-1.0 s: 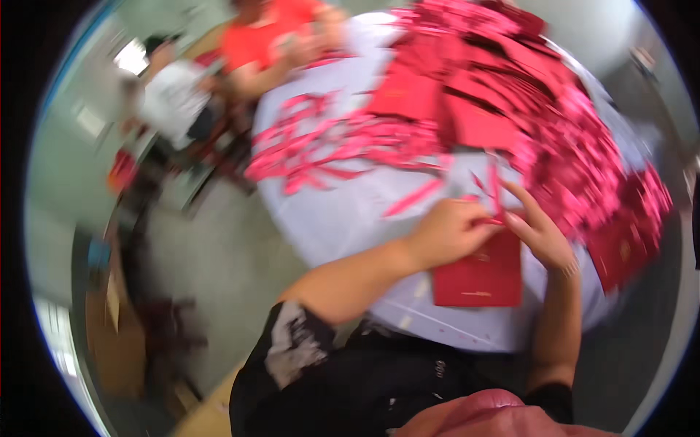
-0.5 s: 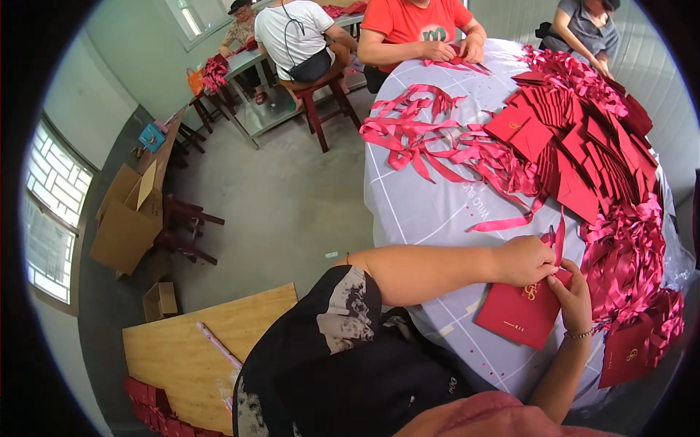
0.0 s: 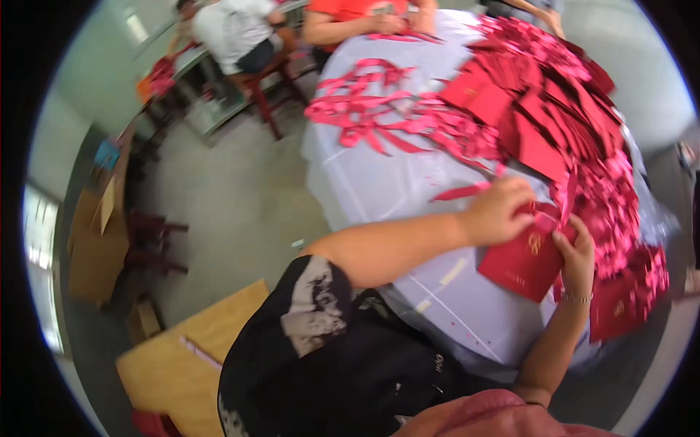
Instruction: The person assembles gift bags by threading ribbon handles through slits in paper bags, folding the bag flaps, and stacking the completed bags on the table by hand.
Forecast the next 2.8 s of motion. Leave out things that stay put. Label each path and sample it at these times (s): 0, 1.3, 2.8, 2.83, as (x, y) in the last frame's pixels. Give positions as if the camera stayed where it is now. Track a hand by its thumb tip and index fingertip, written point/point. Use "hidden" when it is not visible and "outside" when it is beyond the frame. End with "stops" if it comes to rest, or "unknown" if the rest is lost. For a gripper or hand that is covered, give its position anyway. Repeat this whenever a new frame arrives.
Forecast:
red paper gift bag with pink ribbon handle: (527, 252) (616, 292) (621, 270) (621, 270)
left hand: (529, 219)/(532, 200) (506, 245)/(510, 239) (512, 251)/(515, 247) (512, 250)/(514, 246)
right hand: (557, 236)/(563, 217) (630, 297)/(638, 316) (531, 298)/(517, 273) (531, 300)/(517, 276)

